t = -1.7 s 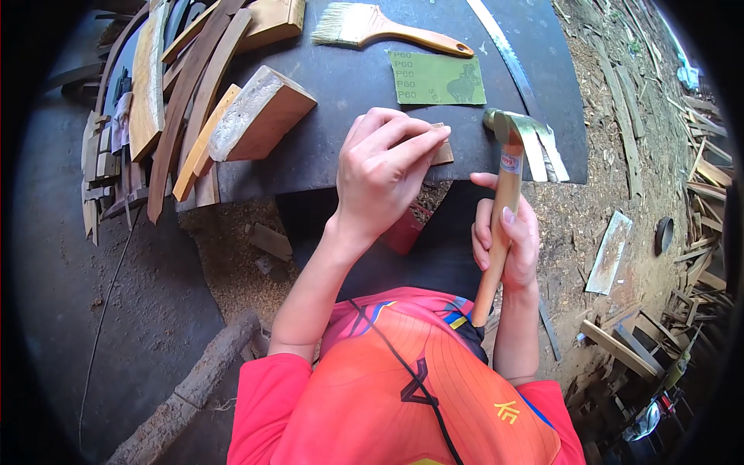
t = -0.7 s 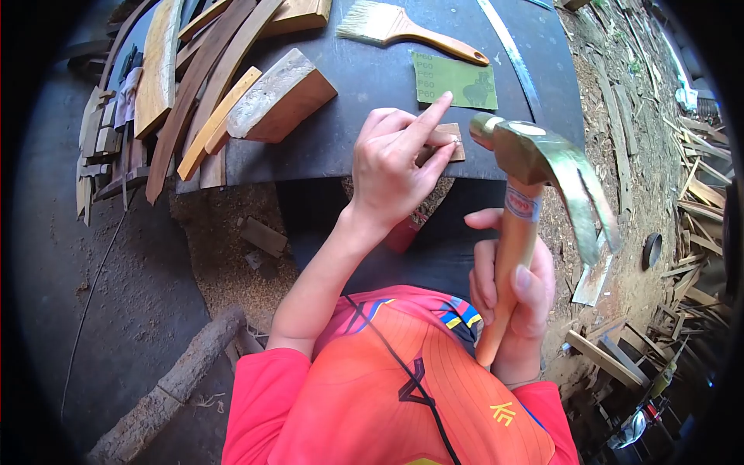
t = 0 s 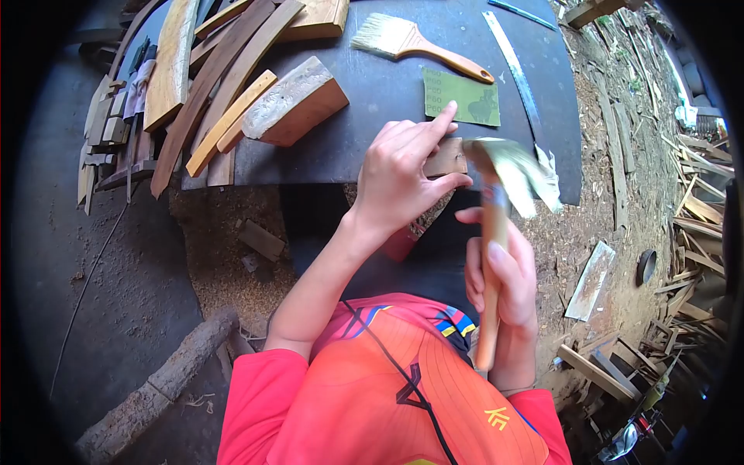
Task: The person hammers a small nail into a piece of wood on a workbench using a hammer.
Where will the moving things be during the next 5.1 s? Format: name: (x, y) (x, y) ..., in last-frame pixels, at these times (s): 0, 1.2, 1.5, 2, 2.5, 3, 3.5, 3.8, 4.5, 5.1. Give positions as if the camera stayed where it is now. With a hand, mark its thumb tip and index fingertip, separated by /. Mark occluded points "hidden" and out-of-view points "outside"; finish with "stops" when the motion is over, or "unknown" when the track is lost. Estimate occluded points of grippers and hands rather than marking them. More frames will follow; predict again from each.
claw hammer with wooden handle: (495, 221) (524, 199) (532, 173) (508, 159) (515, 158) (529, 162) (526, 164) (538, 168) (541, 175) (544, 175)
small flat wooden piece: (437, 158) (436, 158) (428, 158) (415, 160) (423, 164) (426, 164) (429, 167) (431, 167) (431, 166) (438, 169)
small metal nail: (458, 158) (458, 158) (458, 158) (460, 160) (461, 163) (462, 165) (465, 165) (467, 165) (471, 166) (469, 159)
left hand: (458, 177)/(459, 102) (447, 176)/(446, 137) (434, 191)/(418, 141) (412, 189)/(398, 141) (412, 188)/(416, 153) (414, 187)/(420, 154) (413, 188)/(417, 157) (414, 187)/(417, 158) (416, 188)/(420, 156) (461, 174)/(470, 158)
right hand: (491, 241)/(461, 216) (498, 215)/(523, 188) (530, 203)/(544, 157) (528, 188)/(513, 135) (535, 176)/(515, 132) (538, 170)/(521, 132) (549, 170)/(517, 135) (546, 169)/(529, 134) (537, 172)/(541, 147) (538, 173)/(542, 148)

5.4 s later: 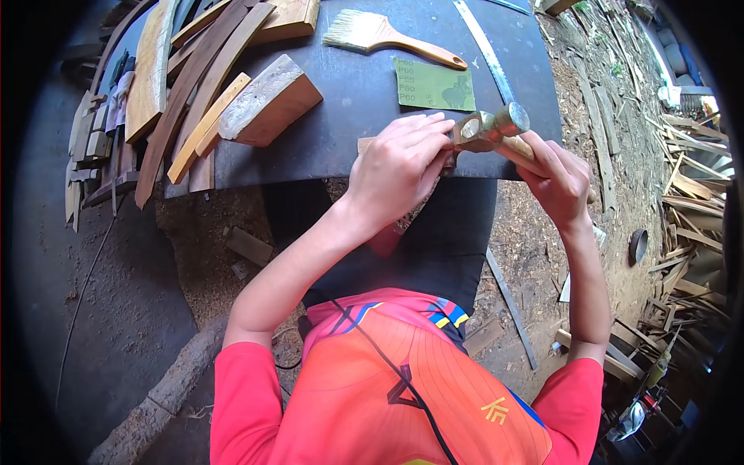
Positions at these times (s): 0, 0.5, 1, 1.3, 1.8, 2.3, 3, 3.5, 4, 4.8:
claw hammer with wooden handle: (523, 155) (552, 177) (534, 222) (525, 220) (521, 220) (519, 221) (516, 226) (514, 227) (513, 227) (506, 212)
small flat wooden piece: (407, 155) (423, 151) stops
left hand: (446, 155)/(449, 138) (435, 140)/(439, 130) (430, 144)/(441, 135) (426, 148)/(445, 137) (431, 154)/(447, 143) (427, 150)/(445, 140) stops
right hand: (520, 155)/(519, 126) (521, 192)/(543, 160) (516, 217)/(532, 192) (513, 214)/(528, 190) (510, 214)/(524, 189) (508, 212)/(523, 188) (503, 220)/(517, 193) (501, 222)/(515, 194) (499, 222)/(512, 195) (509, 228)/(483, 197)

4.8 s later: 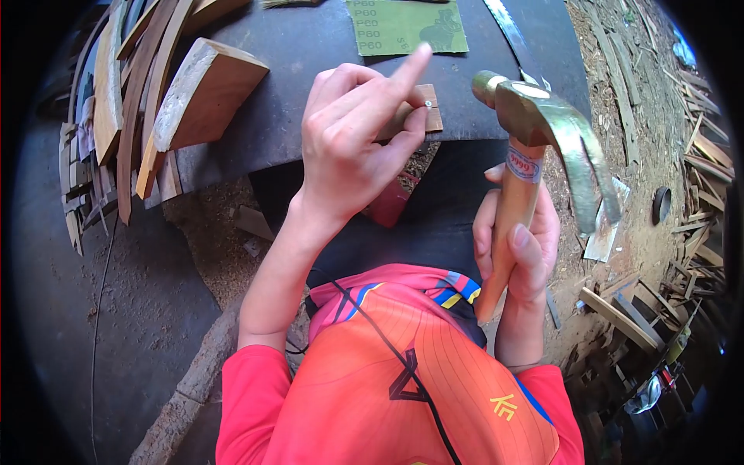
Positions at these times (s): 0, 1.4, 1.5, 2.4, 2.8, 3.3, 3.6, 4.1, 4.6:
claw hammer with wooden handle: (520, 192) (518, 234) (471, 203) (520, 132) (503, 111) (494, 111) (524, 114) (543, 129) (536, 102)
small flat wooden piece: (403, 115) (366, 121) (368, 123) (369, 128) (362, 134) (357, 133) (372, 139) (378, 140) (361, 145)
left hand: (409, 108)/(433, 56) (427, 131)/(381, 15) (428, 133)/(381, 17) (423, 146)/(397, 33) (395, 145)/(375, 47) (394, 136)/(347, 47) (393, 135)/(387, 71) (392, 138)/(405, 110) (396, 138)/(386, 78)
right hand: (522, 221)/(488, 166) (503, 275)/(455, 188) (492, 262)/(448, 185) (540, 169)/(532, 103) (546, 144)/(489, 70) (539, 140)/(473, 73) (550, 131)/(493, 69) (552, 130)/(534, 84) (536, 115)/(528, 56)

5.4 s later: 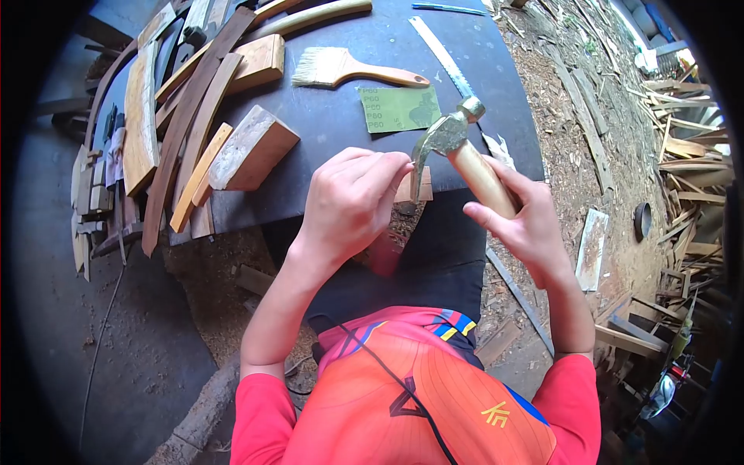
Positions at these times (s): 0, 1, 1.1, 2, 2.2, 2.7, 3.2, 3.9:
claw hammer with wooden handle: (479, 177) (440, 175) (439, 167) (353, 227) (352, 225) (359, 209) (372, 173) (358, 141)
small metal nail: (413, 166) (371, 120) (363, 115) (404, 142) (402, 135) (397, 113) (388, 49) hidden
left hand: (400, 169)/(404, 163) (385, 118)/(378, 98) (380, 113)/(366, 88) (389, 199)/(367, 183) (384, 201)/(363, 190) (387, 183)/(369, 178) (414, 111)/(389, 131) (367, 57)/(397, 83)
right hand: (468, 209)/(479, 157) (415, 182)/(425, 157) (417, 172)/(426, 146) (433, 178)/(439, 131) (394, 187)/(404, 128) (395, 126)/(400, 104) (396, 56)/(400, 48) (423, 54)/(433, 6)

